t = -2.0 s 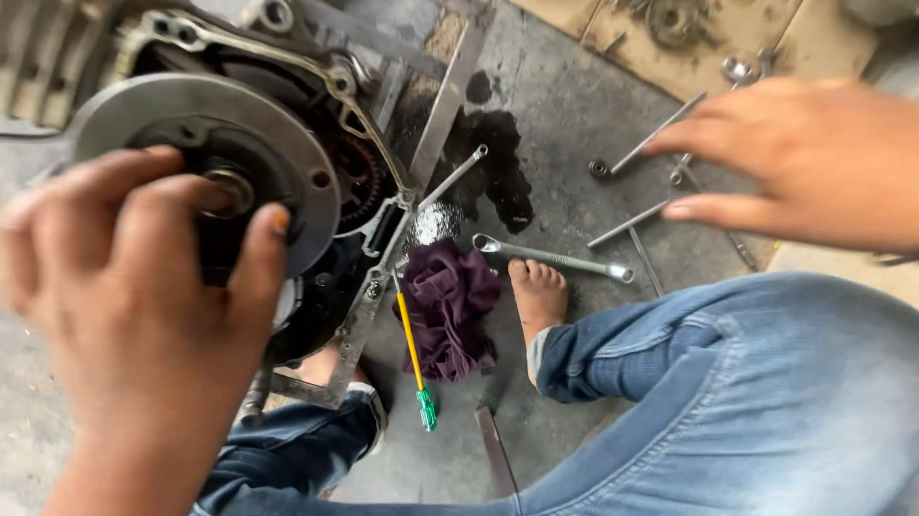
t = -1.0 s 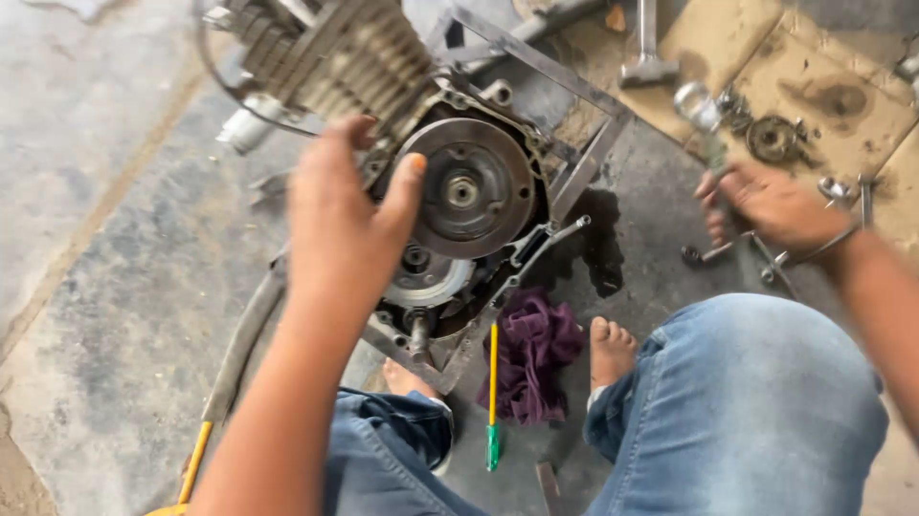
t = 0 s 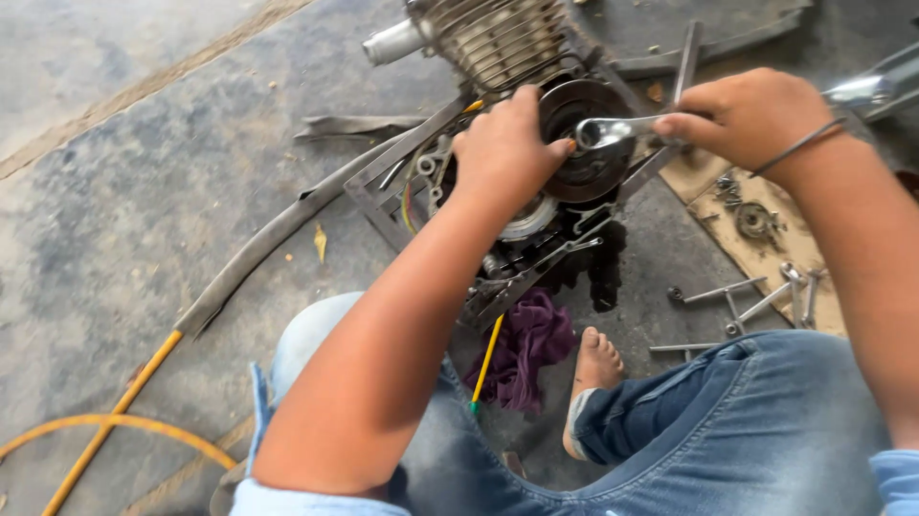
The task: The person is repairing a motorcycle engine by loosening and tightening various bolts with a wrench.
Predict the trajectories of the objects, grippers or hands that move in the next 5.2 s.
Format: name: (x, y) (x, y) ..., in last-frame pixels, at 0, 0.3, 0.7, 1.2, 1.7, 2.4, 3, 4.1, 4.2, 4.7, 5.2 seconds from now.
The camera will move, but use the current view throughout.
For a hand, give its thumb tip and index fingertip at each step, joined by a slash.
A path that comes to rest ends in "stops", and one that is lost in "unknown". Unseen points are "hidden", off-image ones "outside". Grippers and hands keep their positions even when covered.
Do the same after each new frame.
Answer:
long silver ring wrench: (732, 115) (727, 181) (591, 274) (527, 261) (461, 181) (599, 228) (677, 208) (674, 198) (675, 197) (711, 207) (587, 273)
round dark metal flywheel: (583, 139) (596, 140) (584, 138) (590, 127) (587, 129) (587, 129) (587, 129) (587, 137) (586, 137) (604, 136) (596, 138)
left hand: (569, 151)/(530, 99) (571, 152)/(544, 97) (556, 105)/(527, 92) (540, 101)/(510, 79) (396, 96)/(376, 96) (417, 93)/(392, 87) (505, 123)/(478, 105) (565, 156)/(512, 109) (565, 159)/(512, 111) (544, 150)/(508, 118) (547, 138)/(511, 115)
right hand: (656, 132)/(674, 126) (658, 158)/(686, 181) (581, 205)/(571, 236) (551, 207)/(525, 216) (503, 135)/(477, 142) (591, 236)/(584, 244) (673, 226)/(679, 203) (684, 217)/(669, 179) (684, 210)/(672, 176) (684, 215)/(679, 179) (578, 286)/(569, 288)

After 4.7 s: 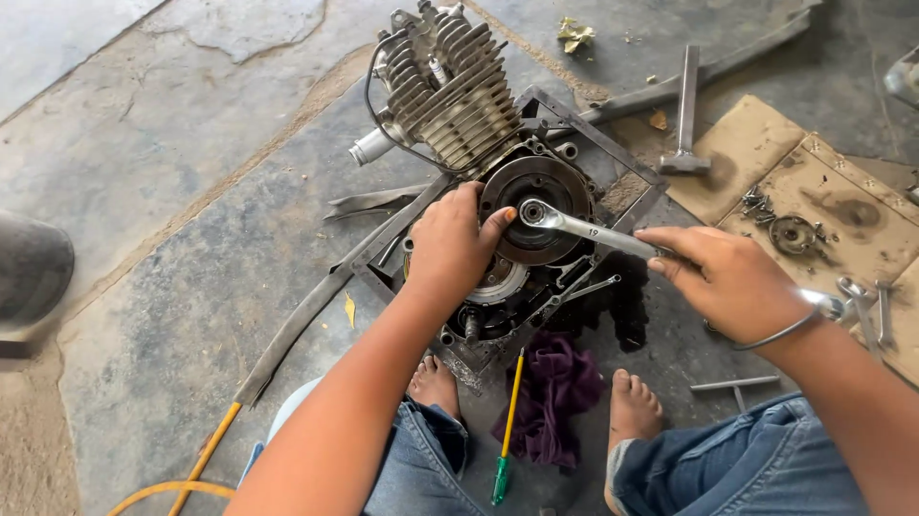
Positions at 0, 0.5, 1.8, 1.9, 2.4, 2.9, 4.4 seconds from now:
long silver ring wrench: (668, 259) (570, 327) (688, 226) (685, 216) (529, 346) (628, 259) (689, 224)
left hand: (513, 216)/(479, 189) (514, 205)/(481, 186) (496, 203)/(473, 194) (497, 202)/(474, 194) (497, 200)/(474, 189) (492, 198)/(470, 188) (477, 201)/(454, 186)
right hand: (651, 266)/(642, 232) (566, 340)/(560, 342) (617, 215)/(655, 226) (615, 210)/(652, 216) (527, 315)/(525, 329) (621, 242)/(634, 293) (579, 212)/(625, 230)

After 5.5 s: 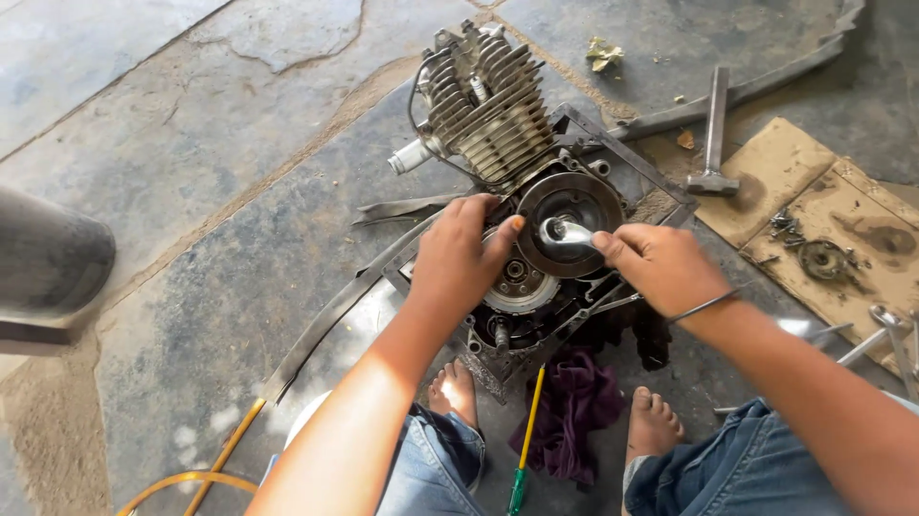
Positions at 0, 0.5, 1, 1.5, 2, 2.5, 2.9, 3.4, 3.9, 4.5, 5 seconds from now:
long silver ring wrench: (668, 275) (699, 230) (551, 353) (578, 346) (579, 331) (621, 334) (612, 336) (611, 334) (611, 340) (611, 333) (626, 326)
left hand: (516, 222)/(492, 199) (523, 242)/(499, 217) (533, 231)/(507, 208) (535, 229)/(509, 200) (538, 239)/(511, 201) (586, 262)/(571, 221) (577, 269)/(577, 226) (588, 289)/(590, 236) (579, 279)/(571, 249) (585, 284)/(576, 250) (580, 270)/(572, 236)
right hand: (602, 233)/(612, 266) (599, 244)/(640, 224) (541, 320)/(544, 327) (562, 344)/(561, 358) (567, 321)/(569, 354) (602, 317)/(581, 337) (599, 298)/(571, 340) (588, 331)/(587, 330) (578, 333)/(569, 355) (580, 336)/(601, 352) (594, 316)/(610, 335)

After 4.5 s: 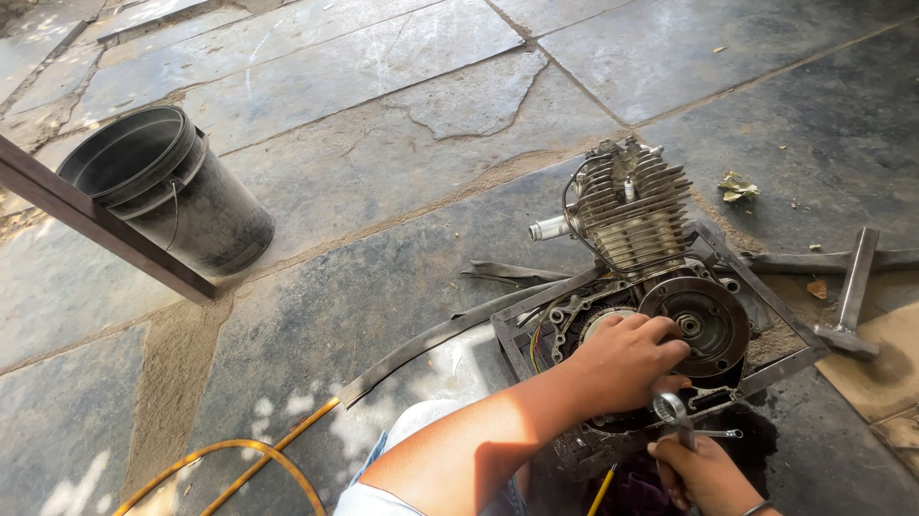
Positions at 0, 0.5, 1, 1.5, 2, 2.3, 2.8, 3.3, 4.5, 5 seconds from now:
long silver ring wrench: (688, 451) (707, 450) (708, 469) (767, 443) (809, 396) (629, 458) (765, 410) (744, 426) (814, 376) (686, 451)
round dark metal flywheel: (692, 325) (689, 327) (689, 327) (689, 327) (677, 334) (676, 326) (685, 327) (671, 327) stops
left hand: (685, 389)/(683, 354) (689, 373)/(684, 339) (707, 399)/(656, 405) (651, 358)/(646, 347) (648, 345)/(620, 288) (645, 303)/(618, 284) (644, 307)/(620, 290) (654, 330)/(617, 289) (646, 309)/(616, 286) (629, 313)/(617, 294)
right hand: (652, 443)/(672, 468) (673, 427)/(687, 453) (669, 427)/(668, 450) (717, 412)/(724, 423) (715, 366)/(750, 379) (613, 443)/(609, 448) (732, 383)/(753, 427) (698, 387)/(718, 427) (724, 353)/(783, 376) (677, 429)/(666, 463)

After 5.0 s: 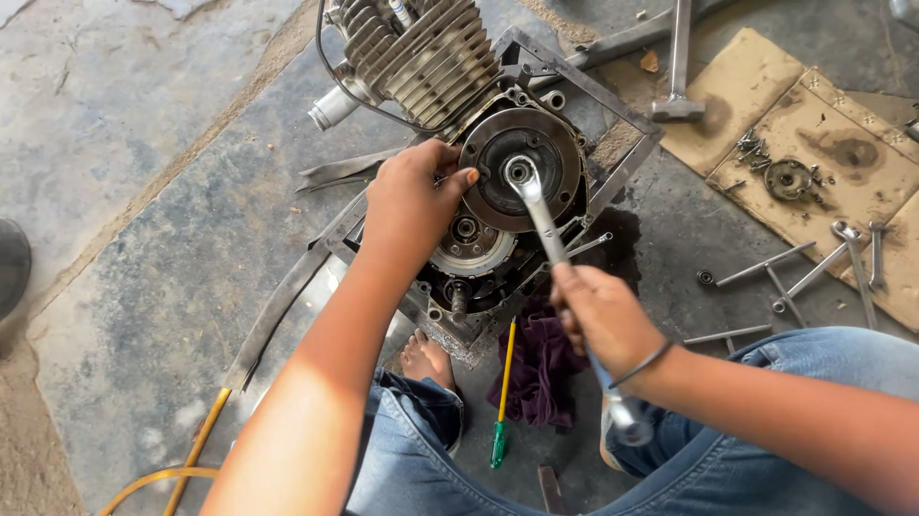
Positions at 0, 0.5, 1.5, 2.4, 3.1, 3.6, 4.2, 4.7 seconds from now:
long silver ring wrench: (572, 290) (670, 196) (551, 297) (651, 194) (591, 259) (676, 172) (669, 165) (568, 269)
left hand: (472, 172)/(453, 154) (479, 182)/(445, 190) (468, 151)/(442, 157) (463, 170)/(435, 151) (457, 148)/(425, 123) (493, 122)/(478, 130) (471, 161)/(442, 155) (473, 163)/(445, 161)
right hand: (558, 273)/(558, 308) (606, 181)/(649, 197) (528, 321)/(537, 324) (607, 176)/(643, 200) (591, 243)/(581, 288) (611, 174)/(658, 189) (596, 170)/(655, 175) (546, 277)/(564, 289)

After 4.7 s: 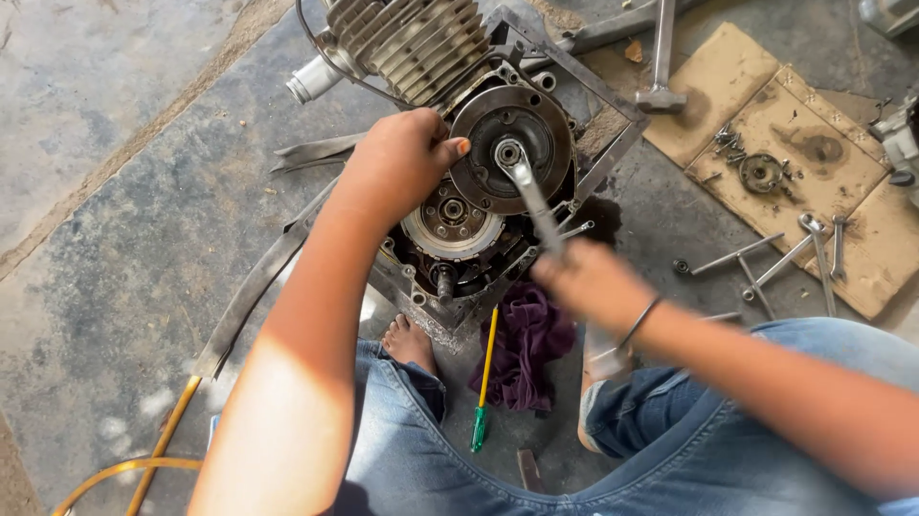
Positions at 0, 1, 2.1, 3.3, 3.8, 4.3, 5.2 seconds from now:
long silver ring wrench: (559, 258) (506, 286) (495, 281) (653, 176) (658, 132) (574, 294) (655, 179)
round dark metal flywheel: (510, 151) (515, 155) (531, 151) (506, 166) stops
left hand: (467, 145)/(437, 142) (467, 224)/(452, 200) (499, 98)/(483, 93) (455, 130)/(440, 130) (450, 139)/(438, 137) (470, 156)/(427, 151) (467, 143)/(443, 143)
right hand: (536, 266)/(553, 279) (514, 268)/(491, 293) (502, 266)/(479, 290) (582, 169)/(624, 181) (577, 153)/(649, 149) (553, 254)/(554, 294) (582, 168)/(629, 175)

